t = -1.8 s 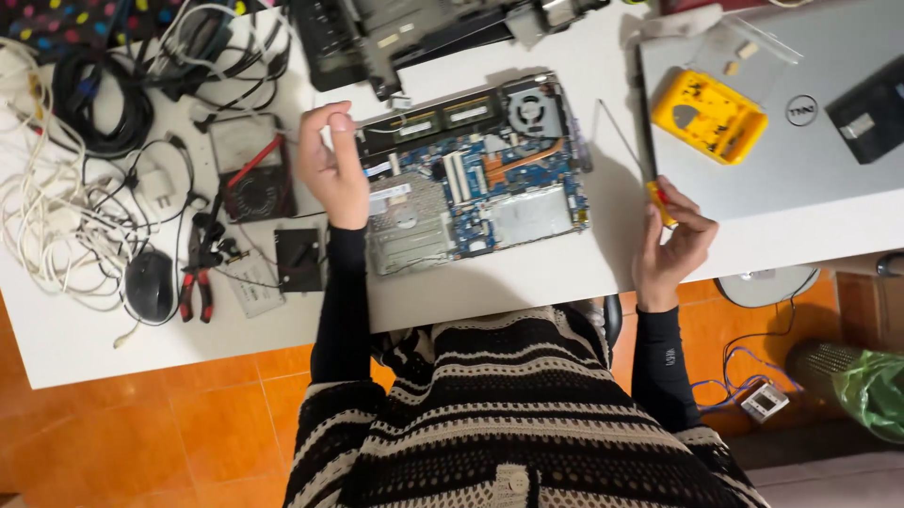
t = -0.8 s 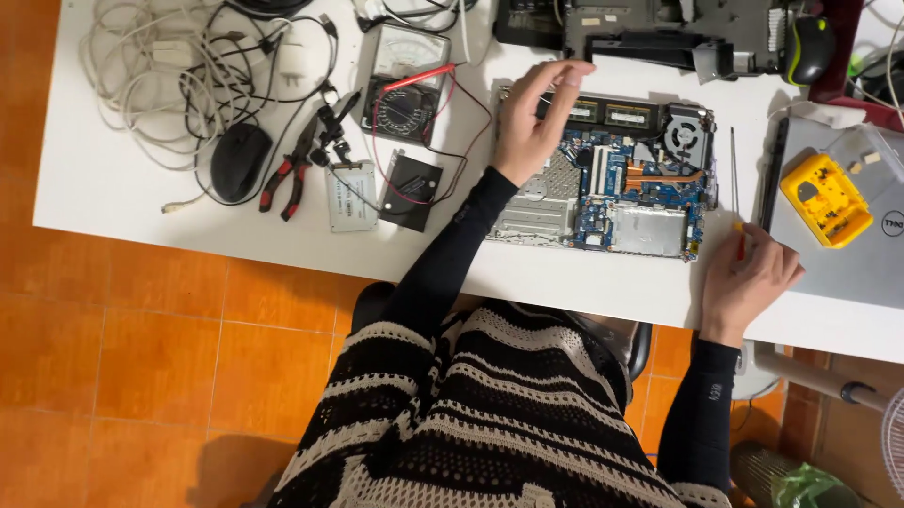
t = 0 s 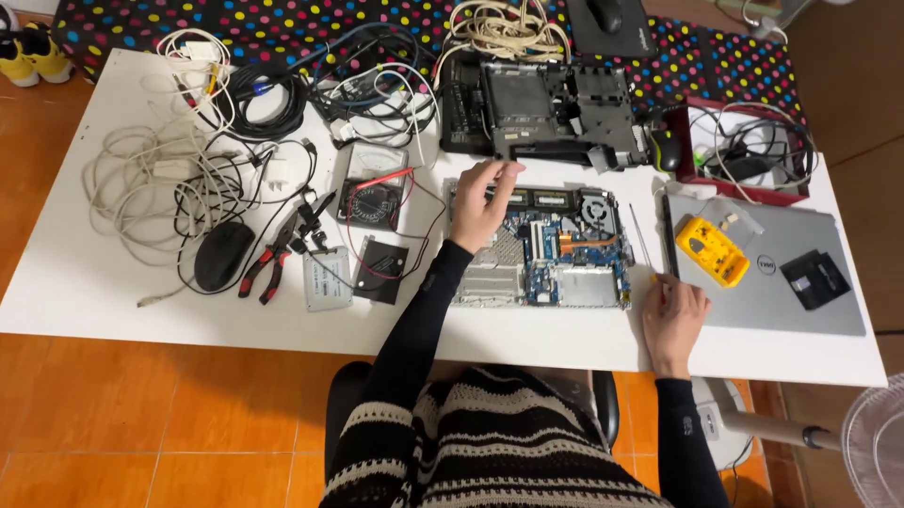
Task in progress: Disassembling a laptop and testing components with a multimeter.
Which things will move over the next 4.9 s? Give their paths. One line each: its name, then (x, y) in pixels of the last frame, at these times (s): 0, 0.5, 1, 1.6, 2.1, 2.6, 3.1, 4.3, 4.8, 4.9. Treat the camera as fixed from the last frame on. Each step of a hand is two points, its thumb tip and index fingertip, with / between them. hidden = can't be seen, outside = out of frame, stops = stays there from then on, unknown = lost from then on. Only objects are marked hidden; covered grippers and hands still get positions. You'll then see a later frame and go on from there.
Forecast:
screwdriver with yellow and red handle: (646, 250) (665, 263) (673, 252) stops
red multimeter probe: (383, 178) (383, 178) (383, 178) (357, 169) (591, 219) (674, 226) (638, 204) (587, 211) stops
black multimeter probe: (319, 209) (319, 209) (320, 219) (294, 189) (415, 157) (507, 181) (493, 182) (513, 195) stops
left hand: (513, 171)/(520, 169) (493, 209)/(492, 195) (325, 231)/(310, 212) (283, 233)/(301, 211) (443, 190)/(440, 173) (510, 184)/(519, 163) (524, 173)/(526, 163) (529, 187)/(516, 192) stops
right hand: (658, 287)/(659, 279) (682, 316)/(679, 306) (638, 288)/(635, 282) (389, 172)/(389, 167) (583, 216)/(595, 210) (666, 210)/(679, 210) (643, 205)/(637, 186) (587, 206)/(582, 203) stops

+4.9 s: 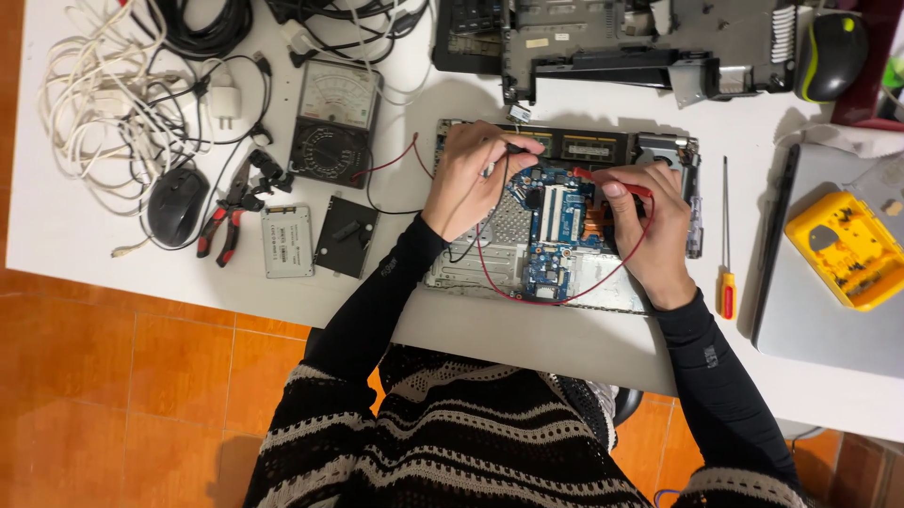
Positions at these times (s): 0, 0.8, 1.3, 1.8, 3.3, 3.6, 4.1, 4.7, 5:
red multimeter probe: (610, 182) (607, 182) (604, 185) (603, 187) (684, 190) (685, 192) (656, 201) (631, 208) (676, 186)
black multimeter probe: (521, 151) (530, 150) (524, 145) (519, 152) (635, 171) (634, 177) (610, 189) (536, 162) (513, 162)
left hand: (527, 153)/(513, 159) (530, 158)/(531, 150) (523, 152)/(523, 143) (529, 156)/(530, 148) (592, 175)/(599, 158) (583, 177)/(593, 162) (575, 188)/(584, 172) (516, 160)/(521, 148) (501, 167)/(508, 156)
right hand: (603, 183)/(601, 175) (600, 186)/(598, 177) (594, 190)/(596, 176) (596, 192)/(594, 180) (712, 191)/(698, 192) (711, 185)/(692, 194) (668, 199)/(660, 204) (640, 211)/(636, 207) (700, 186)/(681, 190)

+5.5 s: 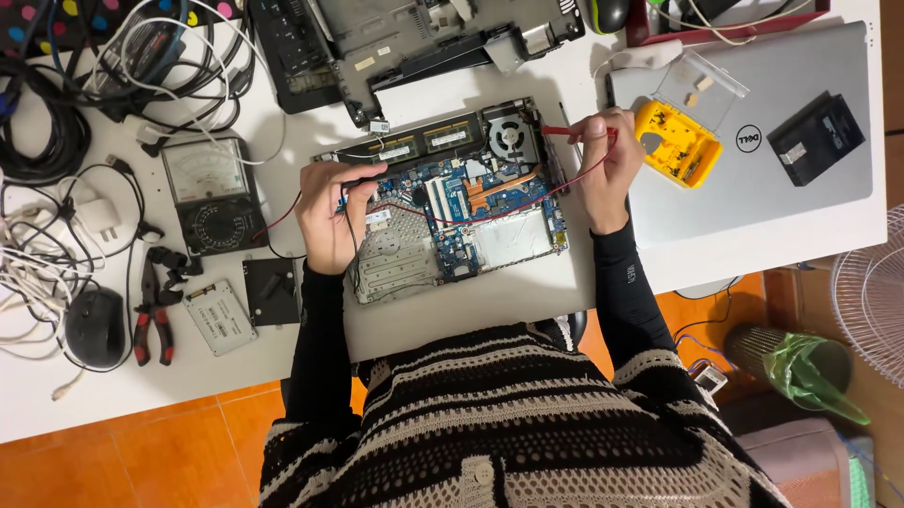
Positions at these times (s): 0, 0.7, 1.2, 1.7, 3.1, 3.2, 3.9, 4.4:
red multimeter probe: (576, 131) (572, 121) (515, 134) (501, 135) (580, 102) (576, 106) (573, 115) (571, 116)
black multimeter probe: (362, 181) (370, 183) (348, 211) (348, 211) (407, 181) (408, 178) (510, 113) (510, 110)
left hand: (375, 180)/(376, 167) (376, 179)/(377, 164) (570, 308)/(574, 291) (593, 309)/(595, 292) (398, 183)/(400, 168) (399, 182)/(398, 172) (520, 117)/(510, 105) (519, 111)/(512, 100)
right hand: (593, 116)/(584, 137) (585, 119)/(577, 127) (519, 143)/(518, 133) (496, 149)/(498, 141) (581, 110)/(575, 103) (584, 108)/(574, 108) (582, 106)/(571, 114) (579, 110)/(570, 117)

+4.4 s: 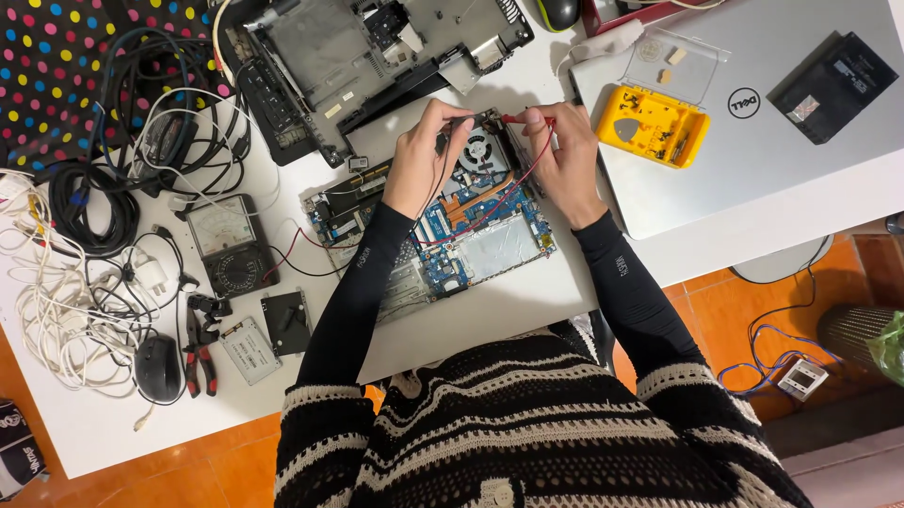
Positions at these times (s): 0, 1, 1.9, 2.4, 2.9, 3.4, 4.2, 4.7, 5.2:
red multimeter probe: (524, 119) (521, 120) (512, 128) (409, 169) (406, 183) (411, 185) (414, 178) (480, 168) (484, 170)
black multimeter probe: (455, 124) (453, 127) (301, 192) (310, 194) (320, 201) (328, 203) (326, 203) (355, 210) (362, 208)
left hand: (470, 123)/(463, 114) (472, 124)/(460, 118) (315, 191)/(308, 184) (328, 196)/(319, 186) (344, 195)/(337, 188) (351, 198)/(342, 192) (346, 201)/(337, 192) (373, 215)/(365, 200) (378, 214)/(367, 203)
right hand: (528, 112)/(526, 119) (525, 113)/(524, 120) (516, 120)/(520, 131) (418, 168)/(422, 171) (405, 182)/(414, 186) (412, 186)/(419, 188) (415, 183)/(423, 185) (482, 155)/(490, 170) (482, 157)/(490, 172)

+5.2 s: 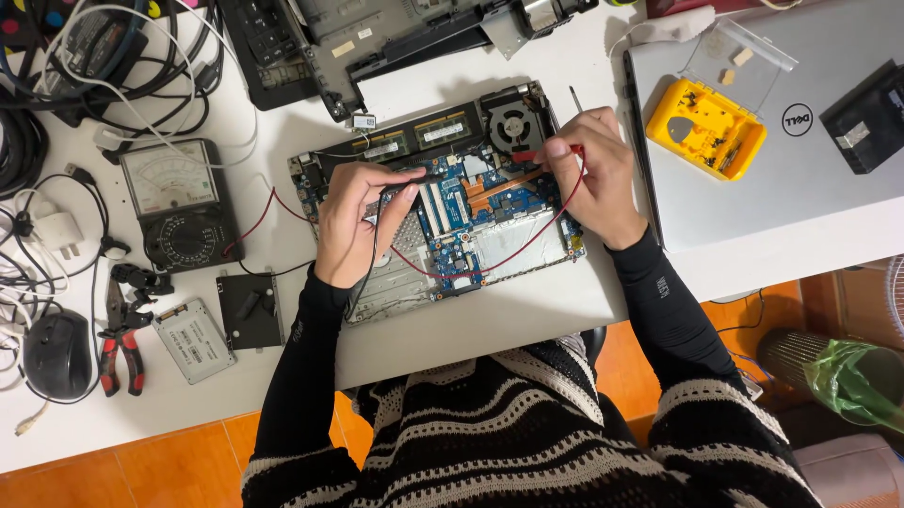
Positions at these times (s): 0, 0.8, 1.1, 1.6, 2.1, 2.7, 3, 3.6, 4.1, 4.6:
red multimeter probe: (545, 154) (504, 153) (461, 199) (465, 198) (461, 198) (455, 215) (467, 184) (224, 228) (54, 232) (74, 245)
black multimeter probe: (405, 182) (348, 174) (376, 191) (403, 203) (410, 210) (406, 227) (311, 187) (268, 310) (51, 311) (65, 317)
left hand: (414, 191)/(403, 176) (368, 173)/(358, 165) (398, 191)/(392, 179) (423, 210)/(417, 193) (430, 218)/(427, 204) (432, 232)/(432, 215) (356, 177)/(340, 165) (296, 280)/(254, 275) (59, 273)/(49, 268) (144, 304)/(169, 244)
right hand: (550, 138)/(549, 157) (540, 151)/(534, 156) (474, 205)/(478, 203) (475, 208)/(475, 203) (473, 210)/(475, 203) (474, 219)/(474, 211) (480, 201)/(481, 190) (322, 270)/(245, 244) (361, 322)/(317, 305) (478, 220)/(452, 196)

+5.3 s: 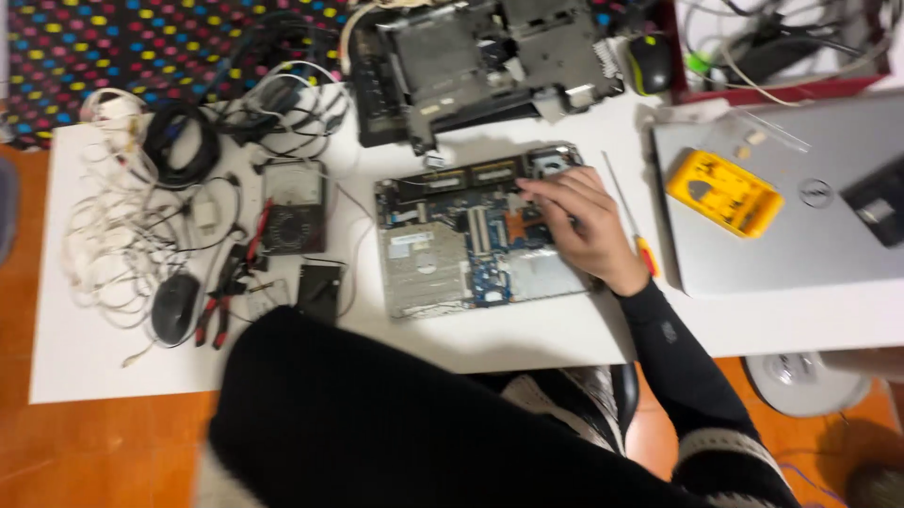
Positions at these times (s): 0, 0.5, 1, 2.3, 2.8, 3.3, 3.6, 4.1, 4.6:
left hand: (777, 397)/(793, 372) (732, 388)/(766, 361) (541, 325)/(570, 299) (436, 232)/(433, 202) (433, 235)/(425, 205) (433, 234)/(418, 205) (437, 236)/(426, 202) (440, 232)/(434, 201) (441, 233)/(434, 209)
right hand: (546, 196)/(524, 176) (618, 190)/(594, 166) (614, 161)/(597, 136) (613, 168)/(602, 150) (639, 158)/(626, 150) (633, 161)/(621, 153) (630, 160)/(618, 152) (628, 170)/(614, 163) (613, 182)/(603, 180)

